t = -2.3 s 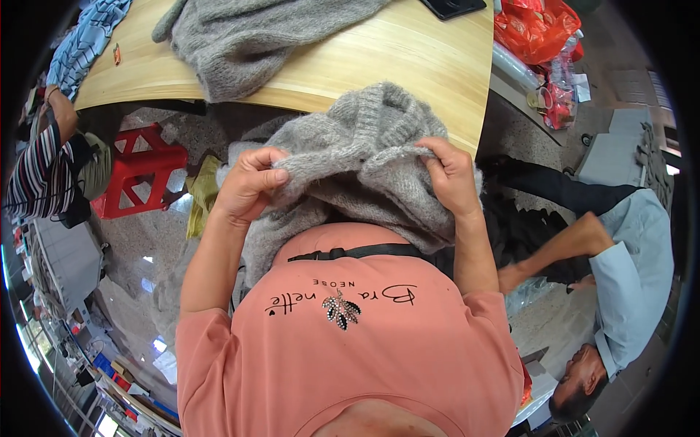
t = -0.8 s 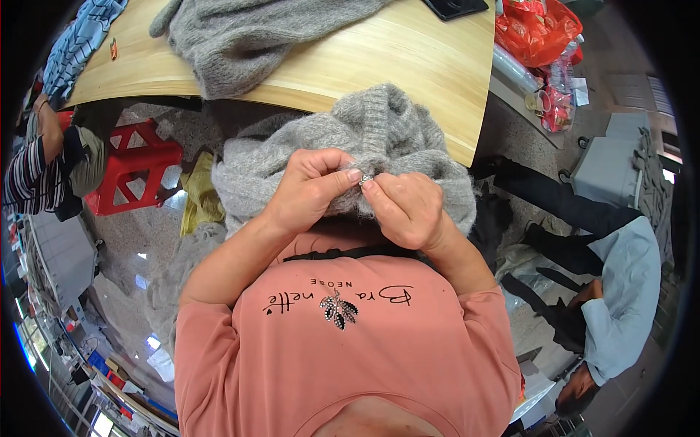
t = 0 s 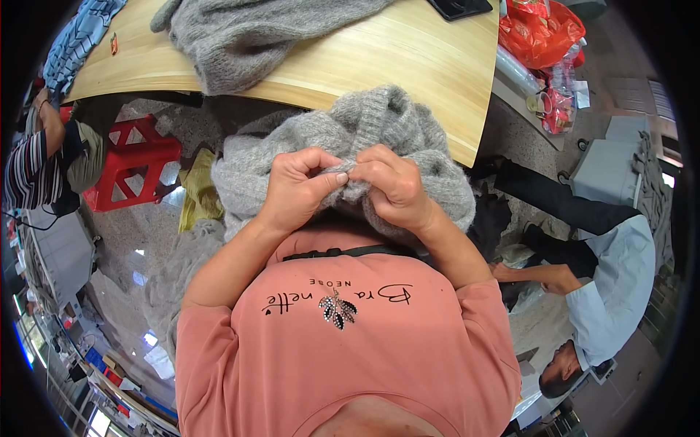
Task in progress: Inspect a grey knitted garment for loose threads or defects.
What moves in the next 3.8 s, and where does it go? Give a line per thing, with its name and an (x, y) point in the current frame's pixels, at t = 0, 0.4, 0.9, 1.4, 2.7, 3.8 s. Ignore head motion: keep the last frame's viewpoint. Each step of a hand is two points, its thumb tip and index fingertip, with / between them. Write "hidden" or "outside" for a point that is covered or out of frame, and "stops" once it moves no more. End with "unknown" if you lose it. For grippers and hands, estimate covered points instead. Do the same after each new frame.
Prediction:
grey knitted cardigan: (350, 156) (349, 155) (359, 147) (358, 149) (350, 154) (407, 146)
left hand: (345, 177)/(346, 171) (340, 168)/(342, 161) (341, 155)/(339, 153) (323, 167)/(322, 161) (337, 177)/(333, 178) (409, 165)/(409, 159)
right hand: (373, 180)/(356, 172) (373, 176)/(358, 161) (367, 164)/(361, 154) (389, 167)/(384, 154) (342, 182)/(345, 179) (440, 195)/(453, 188)

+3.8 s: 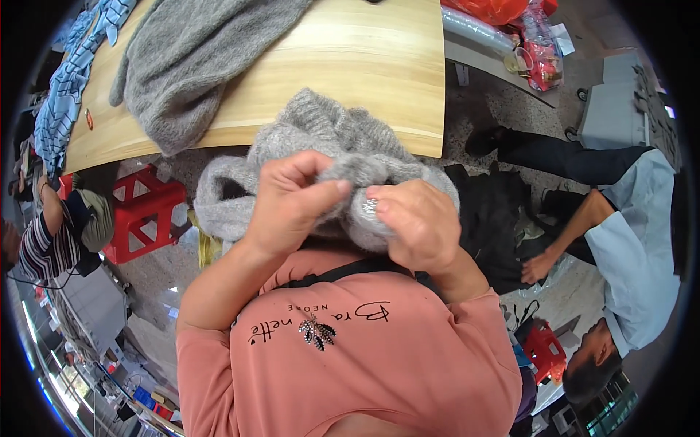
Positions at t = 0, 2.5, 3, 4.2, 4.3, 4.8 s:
grey knitted cardigan: (330, 166) (314, 170) (296, 180) (288, 184) stops
left hand: (341, 184)/(340, 177) (297, 190)/(296, 186) (289, 201)/(287, 200) (278, 189)/(280, 185) (295, 189)/(299, 186) (306, 219)/(313, 207)
right hand: (384, 207)/(387, 201) (370, 188)/(358, 169) (370, 186)/(347, 157) (394, 200)/(370, 188) (350, 230)/(327, 227) (328, 220)/(323, 217)

